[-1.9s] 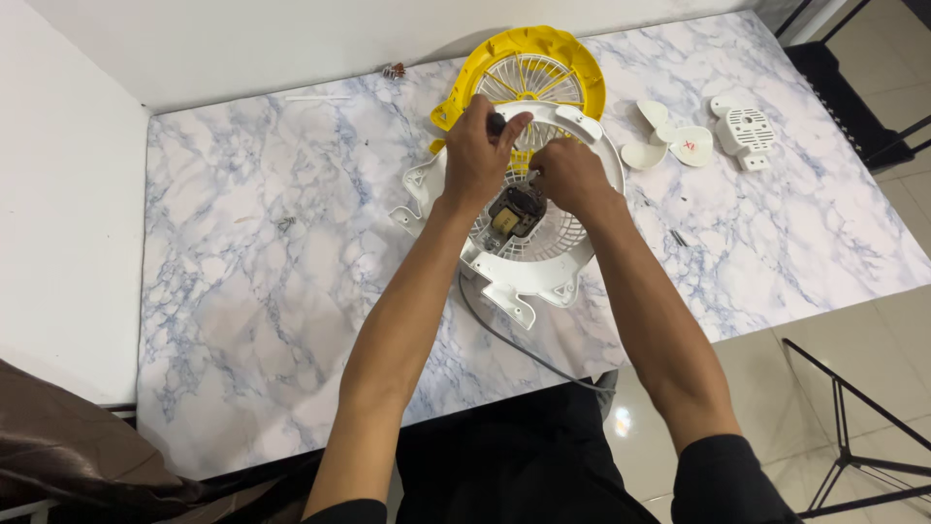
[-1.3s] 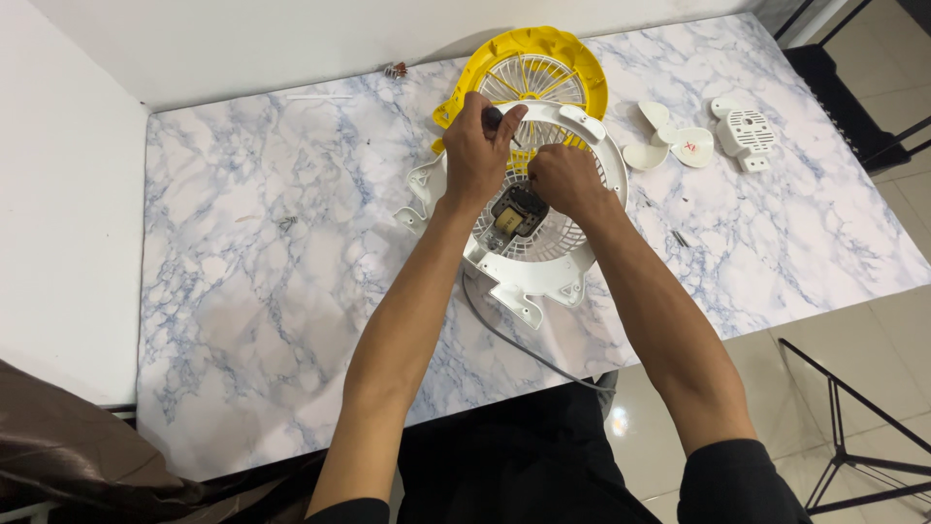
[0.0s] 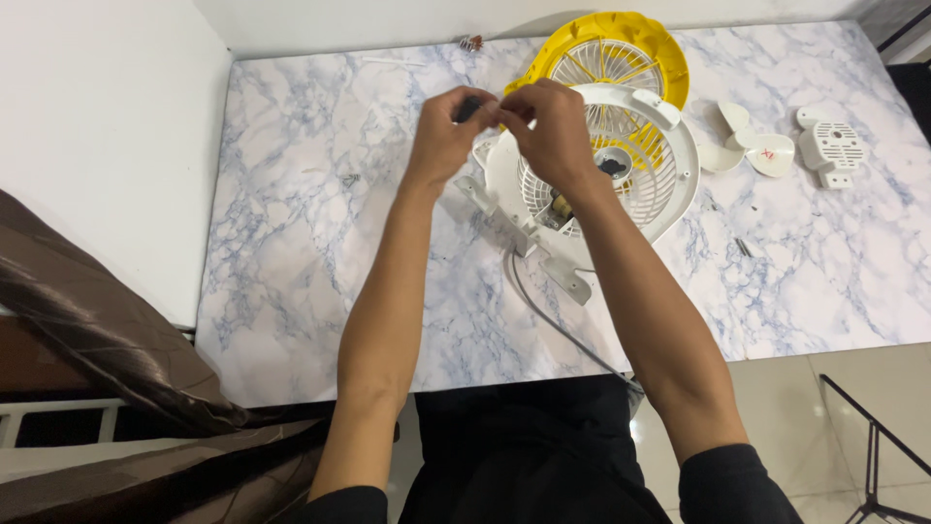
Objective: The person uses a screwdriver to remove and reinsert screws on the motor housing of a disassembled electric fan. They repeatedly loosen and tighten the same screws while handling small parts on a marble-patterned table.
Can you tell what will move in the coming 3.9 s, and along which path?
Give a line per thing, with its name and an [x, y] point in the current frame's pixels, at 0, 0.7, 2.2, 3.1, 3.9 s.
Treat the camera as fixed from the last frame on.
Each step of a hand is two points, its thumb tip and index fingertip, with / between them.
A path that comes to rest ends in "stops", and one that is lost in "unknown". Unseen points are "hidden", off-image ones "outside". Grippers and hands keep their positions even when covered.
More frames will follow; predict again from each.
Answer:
black-handled screwdriver: [467, 111] [426, 123] hidden hidden [496, 203]
white fan housing with motor: [594, 173] [594, 173] [594, 173] [626, 251] [643, 289]
small metal screw: [498, 111] [445, 110] [437, 112] stops
left hand: [496, 102]/[500, 100] [435, 99]/[440, 108] [433, 103]/[409, 109] [521, 180]/[505, 157] [524, 192]/[503, 193]
right hand: [499, 115]/[504, 111] [450, 115]/[444, 101] [627, 126]/[640, 110] [673, 229]/[692, 204] [685, 225]/[714, 208]

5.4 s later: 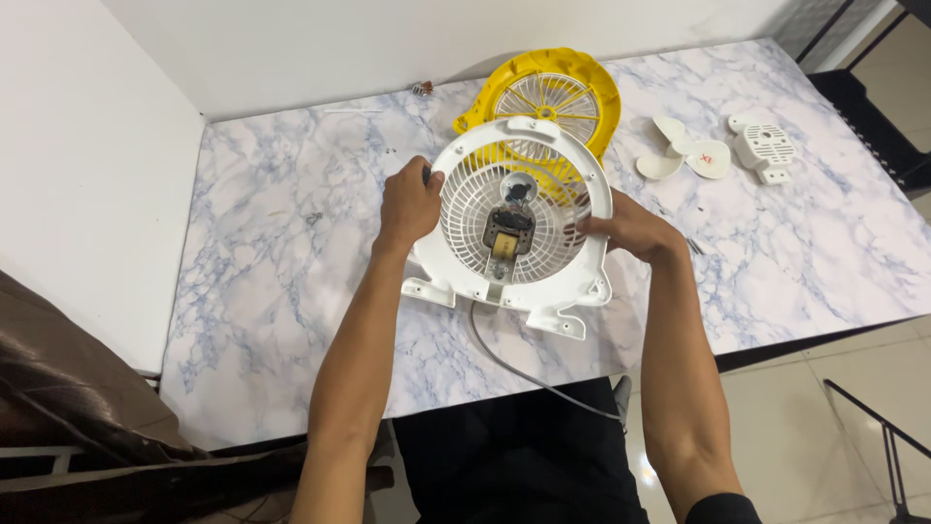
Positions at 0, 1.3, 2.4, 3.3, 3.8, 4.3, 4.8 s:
black-handled screwdriver: [428, 175] [497, 168] [501, 178] [514, 184] stops
white fan housing with motor: [514, 218] [518, 228] stops
left hand: [441, 171]/[431, 174] [510, 171]/[504, 162] [515, 184]/[507, 174] [523, 193]/[527, 170] [527, 194]/[524, 173] [514, 172]/[514, 170] [527, 184]/[519, 178]
right hand: [582, 230]/[574, 200] [527, 239]/[516, 219] stops

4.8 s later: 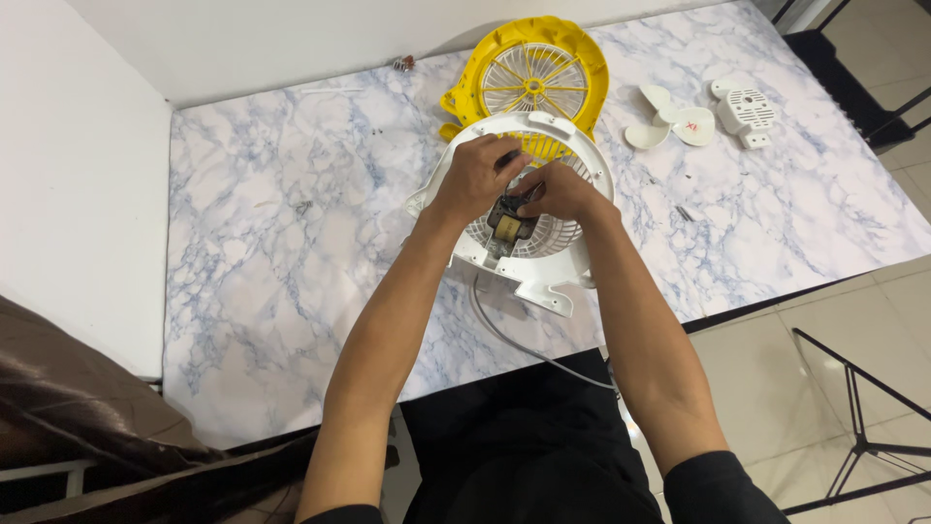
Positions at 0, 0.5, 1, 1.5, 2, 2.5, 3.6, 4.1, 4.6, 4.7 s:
left hand: [526, 159]/[517, 152] [512, 156]/[521, 145] [532, 168]/[520, 160] [514, 166]/[533, 135] [528, 170]/[523, 143] [528, 168]/[527, 145] [510, 159]/[518, 142] [513, 160]/[507, 145] [515, 163]/[502, 154] [505, 155]/[505, 146]
right hand: [525, 217]/[516, 197] [524, 217]/[513, 196] [523, 217]/[515, 196] [514, 211]/[516, 199] [514, 214]/[508, 200] [516, 218]/[512, 197] [507, 186]/[512, 177] [510, 184]/[518, 174] [505, 183]/[510, 168] [505, 182]/[507, 164]

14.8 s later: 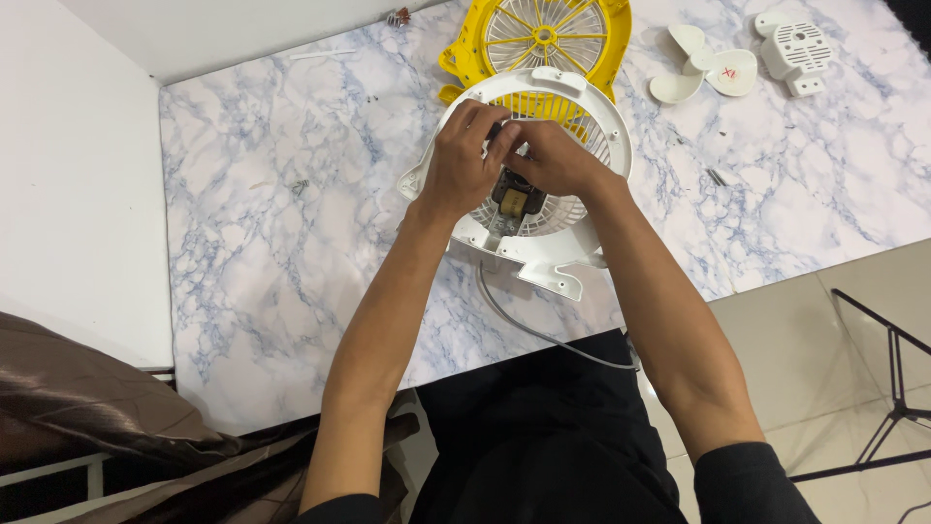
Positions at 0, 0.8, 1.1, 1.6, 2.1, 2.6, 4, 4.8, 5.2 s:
black-handled screwdriver: [498, 134] [549, 107] [541, 120] [533, 134] [532, 141] stops
left hand: [516, 127]/[509, 110] [509, 180]/[524, 160] [511, 183]/[519, 173] [508, 172]/[521, 164] [508, 173]/[522, 165] [509, 169]/[527, 161] [512, 182]/[528, 162] [506, 168]/[529, 154] [507, 166]/[532, 153]
right hand: [507, 159]/[500, 138] [545, 129]/[545, 121] [543, 144]/[541, 139] [535, 160]/[541, 153] [537, 163]/[539, 152] [537, 165]/[534, 151] [543, 167]/[536, 157] stops

